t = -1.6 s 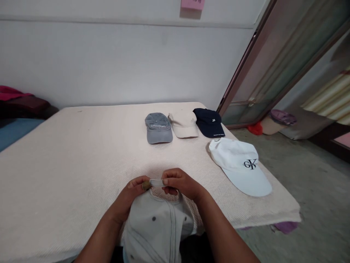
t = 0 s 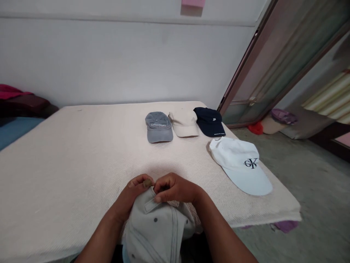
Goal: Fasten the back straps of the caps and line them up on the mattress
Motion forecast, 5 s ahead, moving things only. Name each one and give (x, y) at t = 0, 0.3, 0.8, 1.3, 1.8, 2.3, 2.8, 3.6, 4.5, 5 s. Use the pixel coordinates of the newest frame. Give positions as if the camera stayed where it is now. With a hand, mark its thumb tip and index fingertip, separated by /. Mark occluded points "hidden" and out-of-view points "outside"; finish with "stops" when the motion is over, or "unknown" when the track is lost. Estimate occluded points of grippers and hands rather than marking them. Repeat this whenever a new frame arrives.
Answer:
left hand: (151, 183)/(151, 185) (150, 181)/(150, 185) (152, 182)/(151, 185) (152, 181)/(151, 185) (154, 187)/(152, 193) (155, 192)/(155, 196) (154, 192)/(154, 193) (155, 190)/(156, 193) (154, 185)/(157, 189) (151, 185)/(156, 186)
right hand: (157, 201)/(157, 198) (158, 198)/(158, 196) (161, 177)/(160, 177) (157, 183)/(158, 185) (159, 188)/(161, 190) (159, 188)/(162, 191) (159, 188)/(161, 191) (158, 185)/(161, 187) stops

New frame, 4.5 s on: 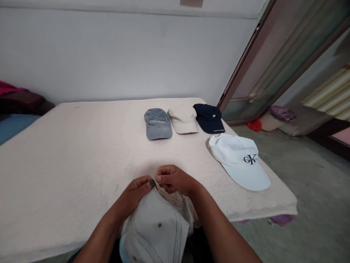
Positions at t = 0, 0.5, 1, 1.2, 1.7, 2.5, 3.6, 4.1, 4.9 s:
left hand: (154, 182)/(156, 186) (151, 181)/(155, 182) (153, 186)/(153, 188) (154, 186)/(158, 182) (152, 184)/(152, 184) (150, 179)/(148, 185) (146, 186)/(148, 188) (158, 184)/(159, 193) (155, 186)/(157, 191)
right hand: (156, 179)/(160, 182) (156, 180)/(160, 183) (157, 182)/(157, 180) (156, 182)/(153, 179) (158, 184)/(159, 185) (152, 189)/(153, 182) (155, 190)/(157, 183) (155, 196)/(155, 188) (155, 194)/(153, 187)

